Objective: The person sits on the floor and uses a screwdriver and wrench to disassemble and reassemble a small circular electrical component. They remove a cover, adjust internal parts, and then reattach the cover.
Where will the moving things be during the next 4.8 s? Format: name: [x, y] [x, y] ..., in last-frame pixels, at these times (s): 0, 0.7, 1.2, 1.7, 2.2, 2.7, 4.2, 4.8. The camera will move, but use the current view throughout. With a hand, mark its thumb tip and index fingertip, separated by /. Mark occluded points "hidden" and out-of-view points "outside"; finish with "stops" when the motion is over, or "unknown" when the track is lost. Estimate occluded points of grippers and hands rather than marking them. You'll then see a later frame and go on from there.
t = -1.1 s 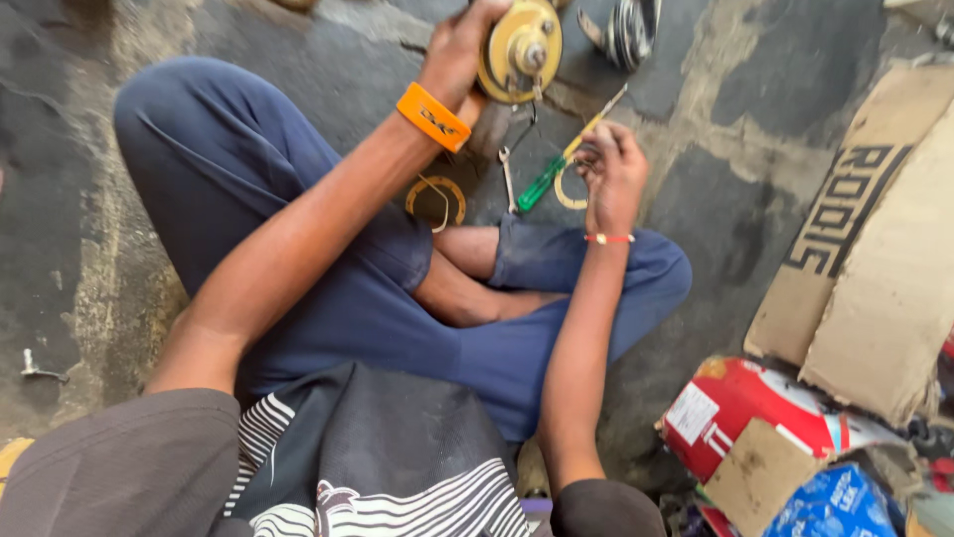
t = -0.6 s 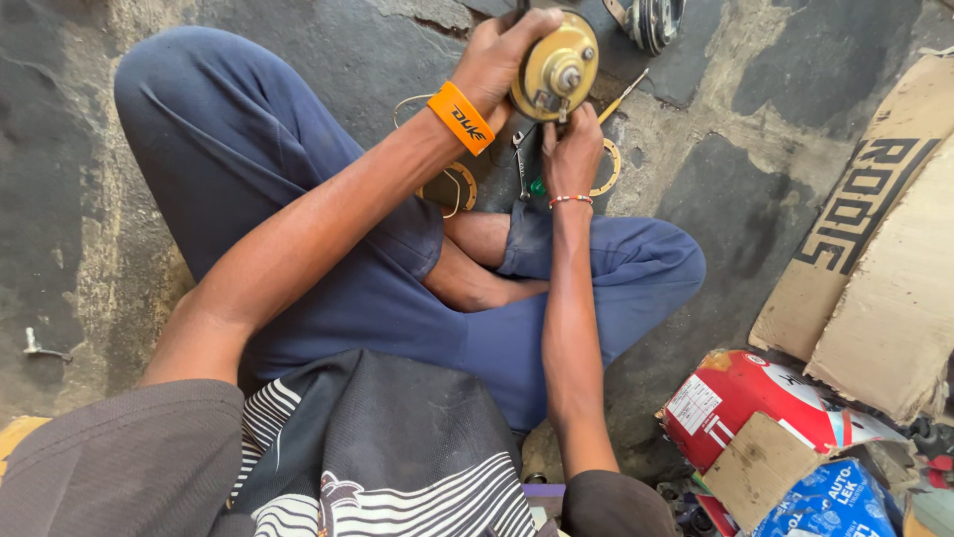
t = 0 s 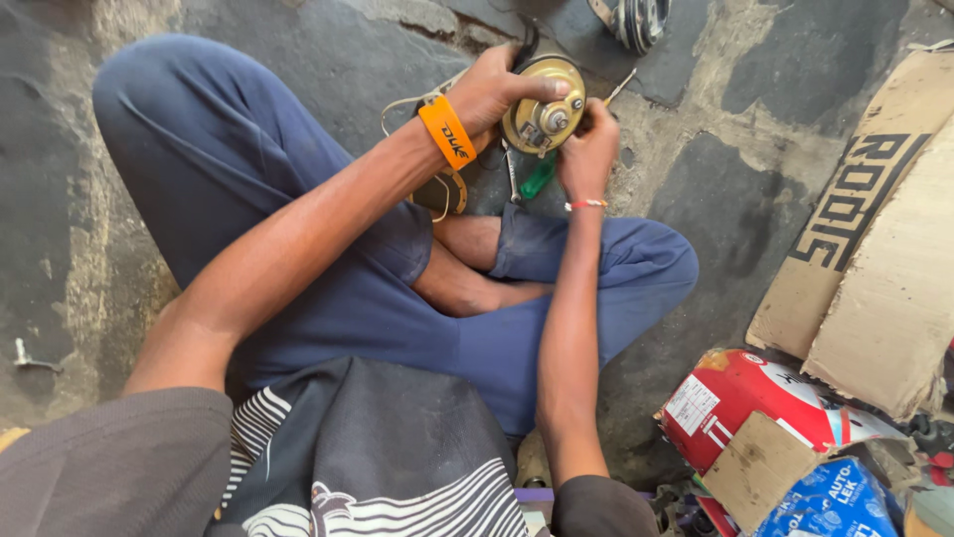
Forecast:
round brass-colored horn body: [544, 106] [537, 120] [534, 104] [525, 108] [526, 112] [527, 115] [536, 81] [542, 107]
left hand: [562, 88]/[557, 56] [561, 108]/[558, 51] [557, 70]/[552, 32] [541, 71]/[546, 56] [546, 74]/[553, 43] [547, 78]/[560, 52] [543, 44]/[552, 50] [560, 77]/[577, 49]
right hand: [563, 108]/[569, 97] [587, 120]/[586, 106] [570, 110]/[564, 97] [566, 114]/[565, 99] [568, 110]/[563, 95] [565, 109]/[565, 93] [559, 153]/[569, 139] [599, 117]/[600, 108]

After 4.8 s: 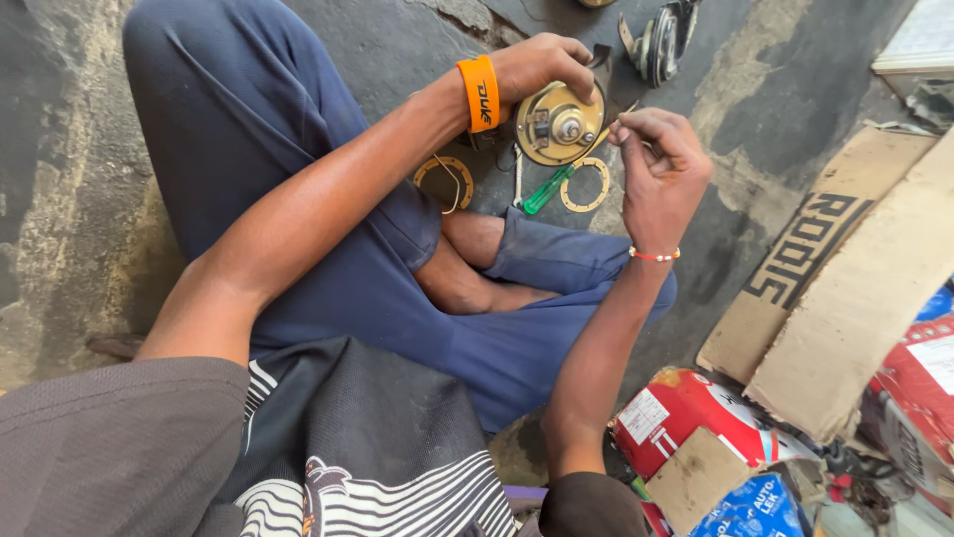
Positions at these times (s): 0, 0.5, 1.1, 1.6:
left hand: [586, 93]/[595, 74] [591, 109]/[589, 82] [593, 110]/[590, 96] [594, 115]/[591, 95]
right hand: [619, 134]/[622, 126] [597, 138]/[606, 125] [598, 144]/[601, 132] [599, 146]/[602, 132]

